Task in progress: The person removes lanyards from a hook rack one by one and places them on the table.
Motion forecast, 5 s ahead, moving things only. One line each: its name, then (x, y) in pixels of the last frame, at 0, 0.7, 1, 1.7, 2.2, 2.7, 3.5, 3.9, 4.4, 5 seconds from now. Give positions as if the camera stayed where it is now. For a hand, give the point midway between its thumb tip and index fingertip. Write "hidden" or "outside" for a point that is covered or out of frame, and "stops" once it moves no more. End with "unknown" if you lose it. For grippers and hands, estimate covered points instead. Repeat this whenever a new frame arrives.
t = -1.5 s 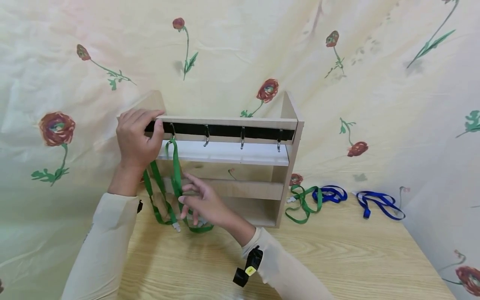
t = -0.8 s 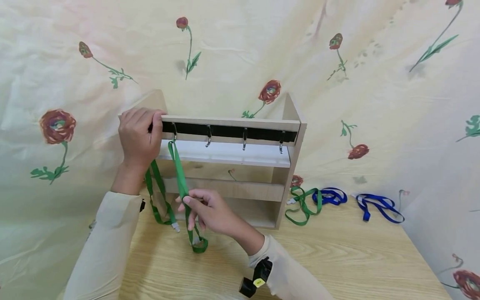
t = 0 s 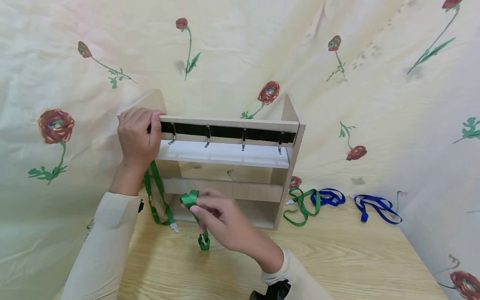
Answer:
green lanyard: (197, 212) (224, 218) (218, 212) (243, 217) (268, 227) (306, 217) (344, 195) (355, 190) (365, 190) (361, 212)
right hand: (196, 210) (225, 202) (231, 199) (248, 202) (277, 199) (319, 198) (376, 169) (396, 164) (403, 167) (390, 182)

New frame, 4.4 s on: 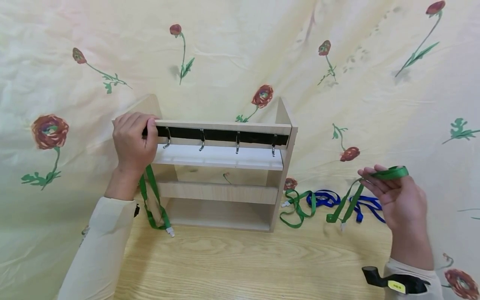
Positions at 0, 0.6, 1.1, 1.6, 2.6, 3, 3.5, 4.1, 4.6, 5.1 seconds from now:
green lanyard: (357, 190) (354, 212) (349, 228) (345, 220) (338, 230) (330, 228) stops
right hand: (393, 167) (382, 182) (359, 196) (367, 188) (345, 223) (349, 218) (346, 208) (334, 201) (315, 200) (297, 198)

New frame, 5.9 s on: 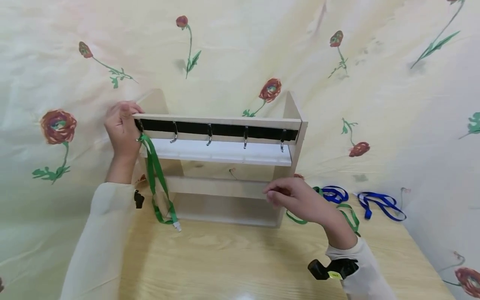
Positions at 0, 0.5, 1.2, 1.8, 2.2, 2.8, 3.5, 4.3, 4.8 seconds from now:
green lanyard with white clip: (158, 179) (158, 179) (158, 179) (156, 183) (164, 184) (175, 175) (226, 181) (343, 182) (380, 187)
right hand: (275, 195) (233, 190) (167, 162) (153, 161) (154, 159) (173, 154) (236, 168) (368, 164) (415, 157)

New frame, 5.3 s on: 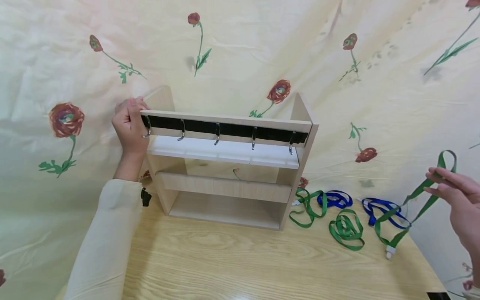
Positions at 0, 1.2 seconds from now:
green lanyard with white clip: (415, 203) (383, 246)
right hand: (447, 172) (397, 235)

